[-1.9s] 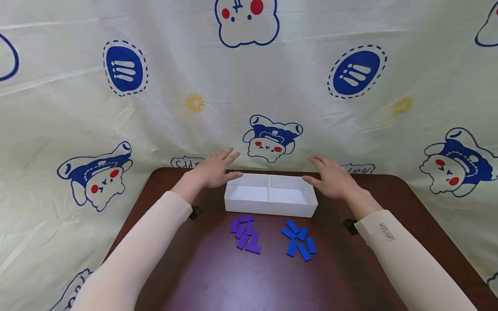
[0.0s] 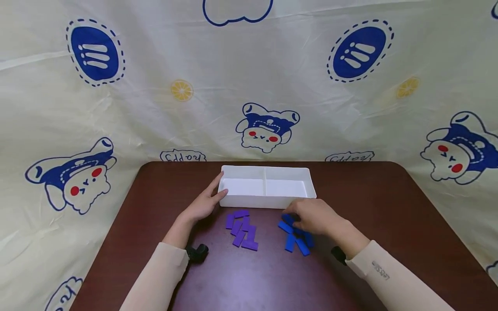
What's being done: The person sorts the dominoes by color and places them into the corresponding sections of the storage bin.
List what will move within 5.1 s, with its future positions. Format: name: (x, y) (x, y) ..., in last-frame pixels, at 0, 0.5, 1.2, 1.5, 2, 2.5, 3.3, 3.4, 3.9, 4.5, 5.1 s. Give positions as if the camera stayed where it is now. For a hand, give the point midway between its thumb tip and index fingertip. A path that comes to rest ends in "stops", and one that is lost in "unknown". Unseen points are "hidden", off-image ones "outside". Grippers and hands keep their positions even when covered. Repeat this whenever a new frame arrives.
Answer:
blue domino: (288, 219) (290, 221) (288, 221) (290, 218) (291, 211) (295, 194) (302, 180) (302, 180) (300, 184) (298, 187) (297, 188)
right hand: (296, 217) (298, 220) (295, 219) (298, 217) (299, 210) (304, 195) (309, 181) (309, 181) (306, 184) stops

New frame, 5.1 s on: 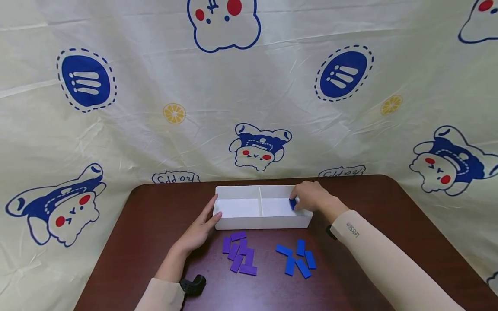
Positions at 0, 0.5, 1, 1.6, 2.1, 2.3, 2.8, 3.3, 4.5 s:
blue domino: (300, 248) (300, 248) (300, 248) (300, 248) (300, 248) (300, 248) (300, 248) (299, 247) (297, 225)
right hand: (300, 203) (300, 204) (301, 203) (303, 200) (304, 199) (307, 206) (308, 243) (307, 249) (305, 226)

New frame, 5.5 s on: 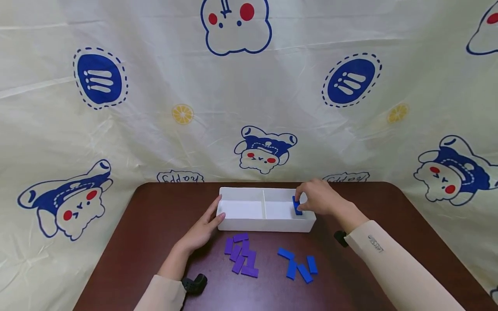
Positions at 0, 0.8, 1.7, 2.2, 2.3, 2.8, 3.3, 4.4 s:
right hand: (304, 206) (300, 211) (299, 211) (299, 211) (298, 211) (299, 204) (295, 224) (293, 248)

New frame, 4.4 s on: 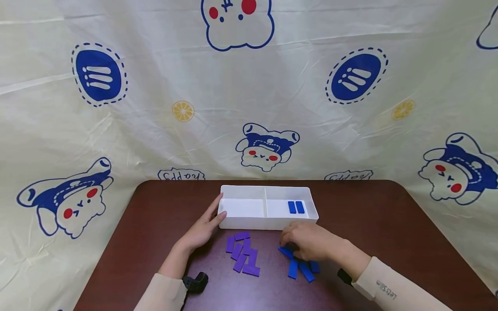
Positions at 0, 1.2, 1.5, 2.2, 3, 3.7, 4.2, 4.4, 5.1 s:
blue domino: (286, 251) (281, 248) (280, 245) (282, 233) (285, 212) (286, 203) stops
right hand: (295, 248) (289, 247) (288, 243) (291, 234) (294, 216) (295, 208) (294, 204) stops

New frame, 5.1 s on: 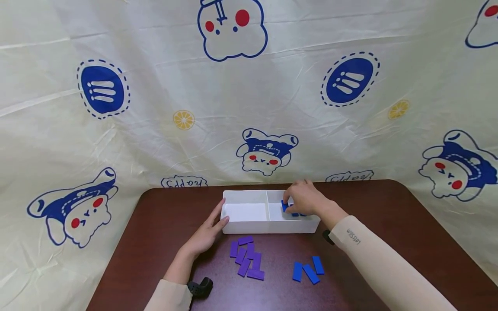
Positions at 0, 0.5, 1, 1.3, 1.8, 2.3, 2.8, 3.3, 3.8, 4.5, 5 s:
right hand: (293, 208) (293, 211) (293, 211) (293, 211) (293, 210) (293, 210) (295, 203) (299, 202) (309, 210) (320, 248) (320, 261)

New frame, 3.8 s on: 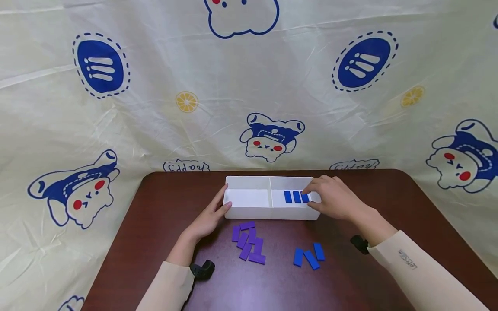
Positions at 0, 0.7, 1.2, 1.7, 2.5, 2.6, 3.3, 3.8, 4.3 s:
blue domino: (319, 251) (319, 251) (319, 249) (318, 248) (316, 242) (316, 241) (309, 225) (301, 208) (294, 197)
right hand: (313, 199) (323, 236) (322, 249) (320, 249) (319, 243) (319, 242) (315, 226) (309, 210) (302, 200)

